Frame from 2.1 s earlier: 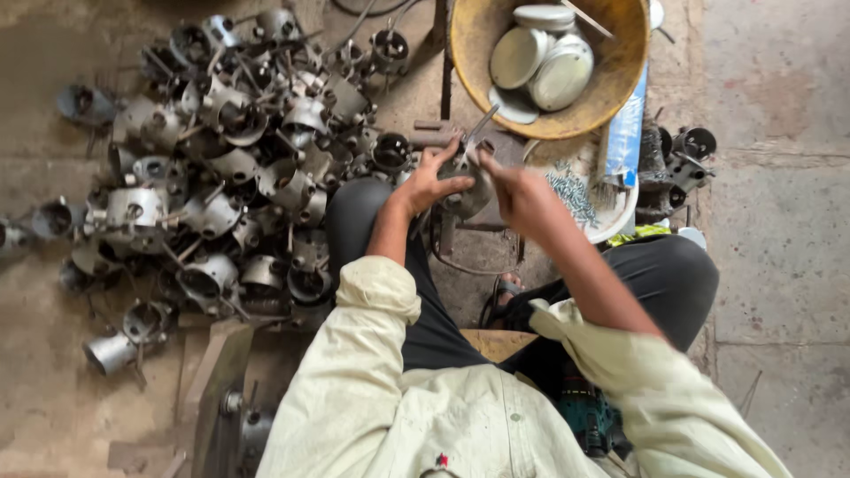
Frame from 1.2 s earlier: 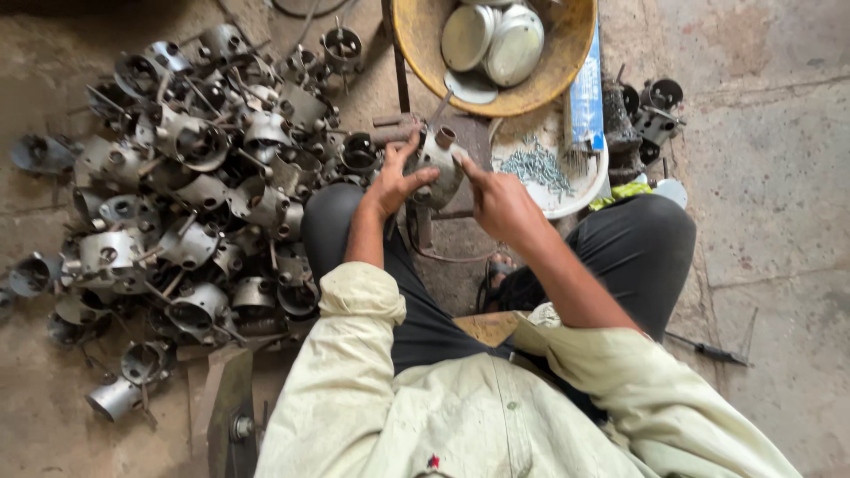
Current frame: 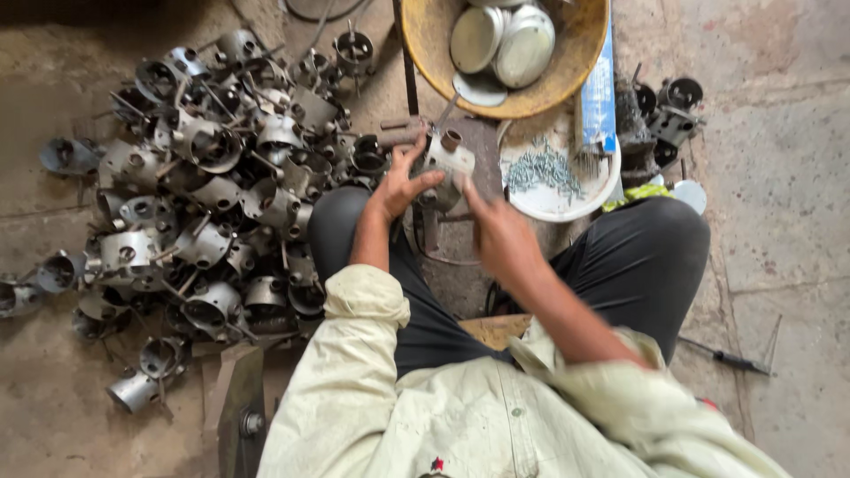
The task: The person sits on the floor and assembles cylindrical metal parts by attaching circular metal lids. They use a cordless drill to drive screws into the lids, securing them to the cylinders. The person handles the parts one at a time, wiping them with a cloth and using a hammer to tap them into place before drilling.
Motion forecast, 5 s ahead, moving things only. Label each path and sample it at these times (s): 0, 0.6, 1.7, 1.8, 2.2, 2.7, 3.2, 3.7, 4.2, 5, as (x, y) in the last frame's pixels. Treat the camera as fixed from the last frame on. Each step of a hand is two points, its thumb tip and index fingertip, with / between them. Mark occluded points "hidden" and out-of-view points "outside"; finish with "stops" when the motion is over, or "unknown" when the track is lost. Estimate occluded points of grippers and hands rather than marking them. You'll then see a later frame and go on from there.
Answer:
steel cylinder with pipe stubs and rods: (446, 169) (442, 169) (438, 175) (441, 175) (436, 176) (437, 172) (436, 175) (437, 180) (454, 162) (400, 139)
flat metal hand file: (461, 181) (466, 186) (461, 179) (458, 174) (448, 168) (458, 151) (462, 188) (491, 218) (555, 224) (524, 183)
left hand: (438, 176)/(423, 132) (432, 179)/(418, 136) (431, 183)/(415, 139) (432, 185)/(418, 139) (429, 187)/(416, 139) (429, 182)/(415, 140) (431, 182)/(415, 133) (433, 187)/(416, 141) (476, 194)/(451, 124) (366, 153)/(367, 129)
right hand: (483, 220)/(467, 176) (484, 227)/(471, 189) (493, 207)/(456, 181) (485, 194)/(448, 165) (477, 196)/(444, 163) (477, 179)/(456, 151) (476, 227)/(462, 184) (512, 262)/(498, 241) (556, 238)/(558, 208) (520, 198)/(519, 169)

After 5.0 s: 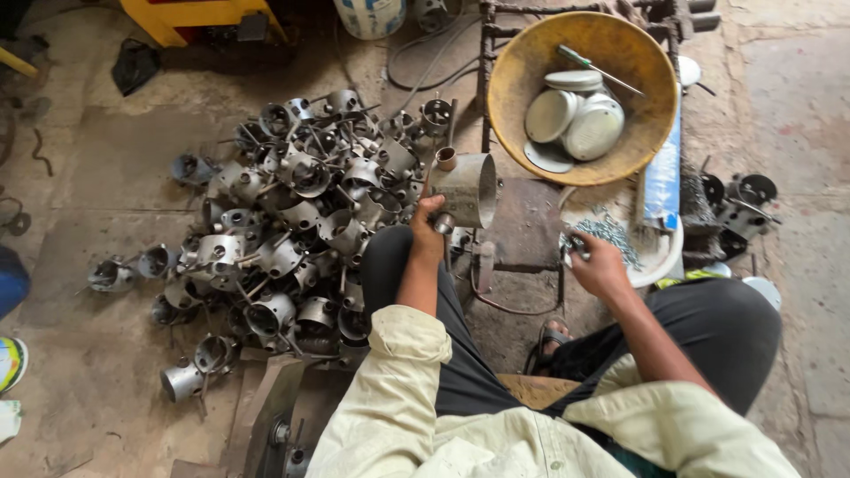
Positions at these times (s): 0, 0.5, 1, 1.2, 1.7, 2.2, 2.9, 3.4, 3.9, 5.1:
steel cylinder with pipe stubs and rods: (464, 190) (447, 182) (440, 178) (439, 177) (498, 195) (494, 196) (514, 194) (531, 209) (549, 225) (495, 207)
flat metal hand file: (574, 243) (536, 194) (541, 150) stops
green and white striped cloth: (688, 276) (688, 276) (688, 276) (688, 276) (701, 330) (699, 312) (808, 411) (598, 265) (638, 271) (784, 314)
left hand: (434, 199)/(437, 180) (424, 190)/(430, 177) (444, 189)/(430, 150) (454, 186)/(443, 147) (537, 202)/(525, 156) (530, 203)/(516, 158) (531, 209)/(519, 161) (565, 222)/(555, 187) (557, 231)/(536, 191) (512, 140)/(492, 97)
right hand: (569, 251)/(570, 225) (553, 212)/(556, 201) (819, 237)/(831, 217) (803, 353)/(817, 351) (693, 337)/(697, 330) (677, 316)/(684, 314) (806, 358)/(791, 347) (590, 232)/(589, 201) (618, 227)/(620, 208) (640, 205)/(639, 196)

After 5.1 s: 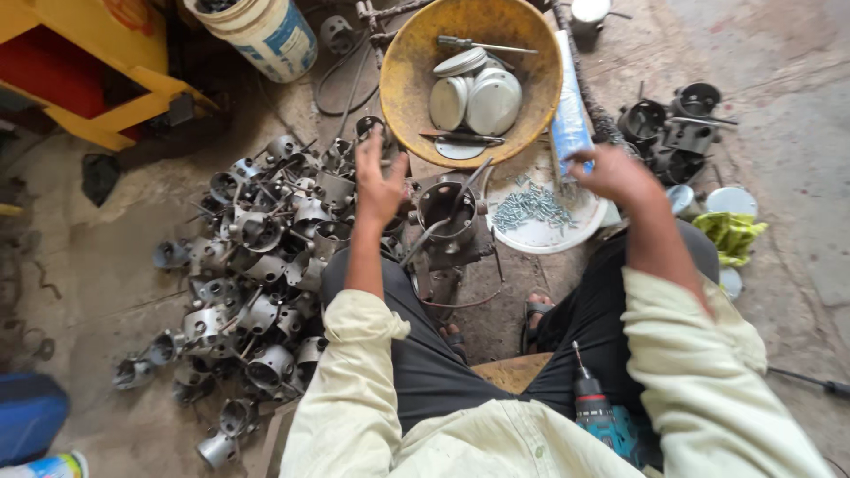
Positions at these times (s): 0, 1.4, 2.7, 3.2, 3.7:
green and white striped cloth: (729, 236) (729, 236) outside (538, 269) (580, 275)
round silver metal lid: hidden (403, 244) (453, 246) (470, 253) (489, 261)
left hand: (410, 158)/(378, 124) (413, 273)/(391, 201) (440, 249)/(456, 234) (431, 223)/(474, 218) (457, 230)/(489, 221)
right hand: (566, 173)/(566, 161) (673, 153)/(666, 148) outside (452, 291)/(445, 250) (520, 257)/(523, 246)

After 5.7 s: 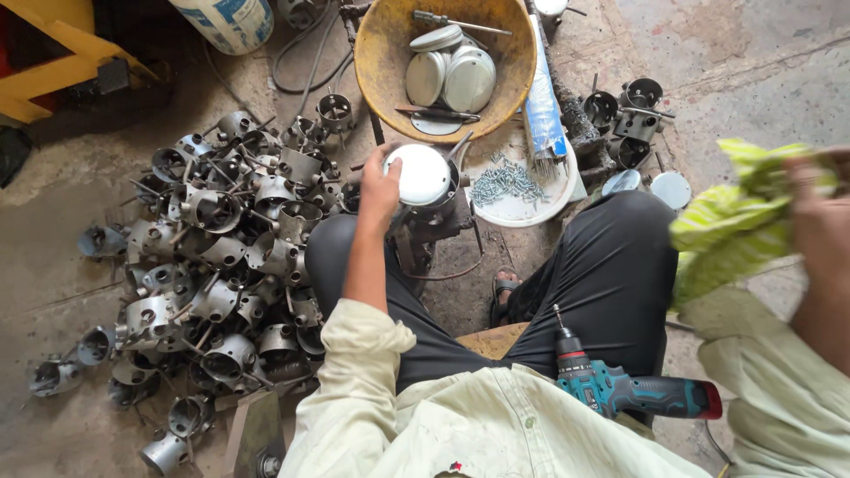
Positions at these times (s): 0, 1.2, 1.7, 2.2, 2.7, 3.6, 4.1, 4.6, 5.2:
green and white striped cloth: hidden (699, 228) (690, 221) (616, 245) (605, 296) stops
round silver metal lid: (417, 175) (446, 175) (438, 170) (434, 168) (426, 158) (432, 170) (434, 178) stops
small silver screw: hidden hidden hidden hidden hidden hidden (513, 136) (453, 147) (537, 246)
left hand: (402, 159)/(401, 145) (452, 217)/(471, 150) (440, 209)/(448, 140) (435, 203)/(441, 138) (436, 190)/(425, 126) (453, 200)/(419, 137) (443, 220)/(433, 140) (433, 188)/(394, 132) (531, 253)/(540, 230)

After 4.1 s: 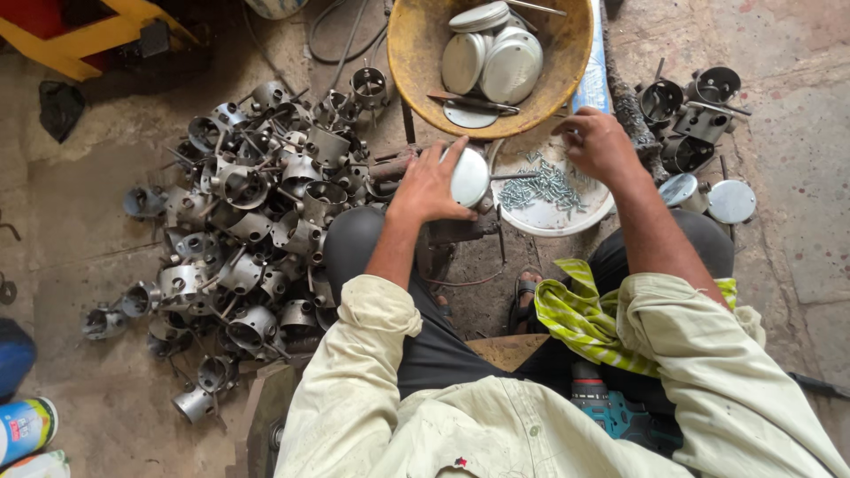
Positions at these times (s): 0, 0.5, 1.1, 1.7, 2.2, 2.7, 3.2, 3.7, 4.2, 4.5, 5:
teal cordless drill: (604, 413) (604, 413) (604, 413) (618, 429) (718, 468) (615, 237) (549, 248) (549, 246) (567, 233) (559, 231) (590, 230)
small silver screw: (554, 134) (486, 146) (572, 265) hidden hidden hidden (470, 190) (470, 192) (488, 180) (492, 180) (522, 156)
left hand: (471, 222)/(466, 136) (462, 189)/(423, 129) (565, 273)/(578, 251) (588, 280)/(587, 273) (499, 299)/(499, 299) (467, 221)/(472, 223) (458, 183)/(461, 178) (459, 183)/(460, 181) (479, 184)/(475, 165) (487, 189)/(487, 178) (487, 225)/(445, 149)
right hand: (562, 139)/(552, 135) (489, 146)/(490, 139) (584, 271)/(578, 259) (658, 474)/(620, 388) (729, 450)/(734, 394) (583, 277)/(573, 219) (529, 282)/(510, 241) (530, 280)/(513, 239) (549, 264)/(524, 235) (552, 258)/(515, 242) (583, 256)/(546, 233)

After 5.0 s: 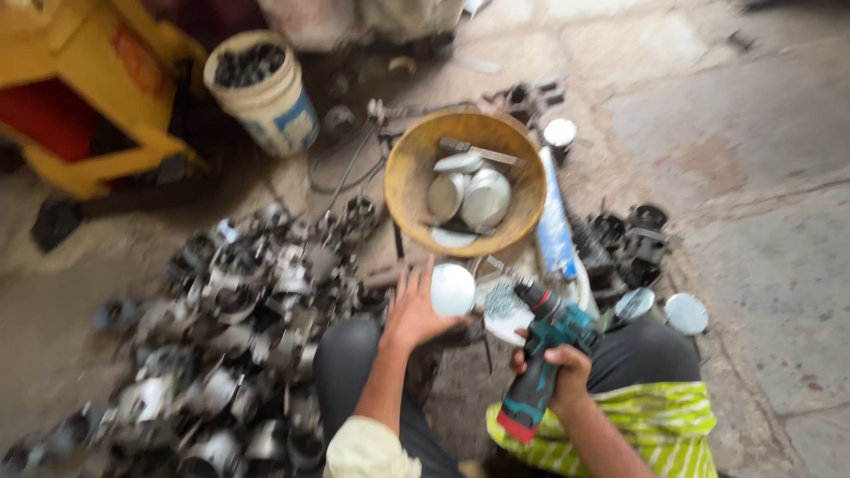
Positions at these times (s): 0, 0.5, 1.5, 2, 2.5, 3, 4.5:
teal cordless drill: (558, 332) (555, 331) (554, 318) (520, 342) (493, 338) (492, 316) (430, 227)
small silver screw: (494, 263) (488, 260) (492, 248) (465, 279) (452, 284) (452, 279) hidden
left hand: (465, 325)/(427, 254) (461, 336)/(436, 266) (474, 336)/(438, 271) (476, 332)/(437, 270) (478, 330)/(440, 270) (481, 326)/(443, 267) (471, 310)/(421, 265)
right hand: (554, 357)/(518, 334) (538, 359)/(511, 330) (538, 348)/(526, 303) (508, 368)/(511, 314) (501, 366)/(499, 305) (512, 342)/(508, 286) (458, 250)/(464, 249)

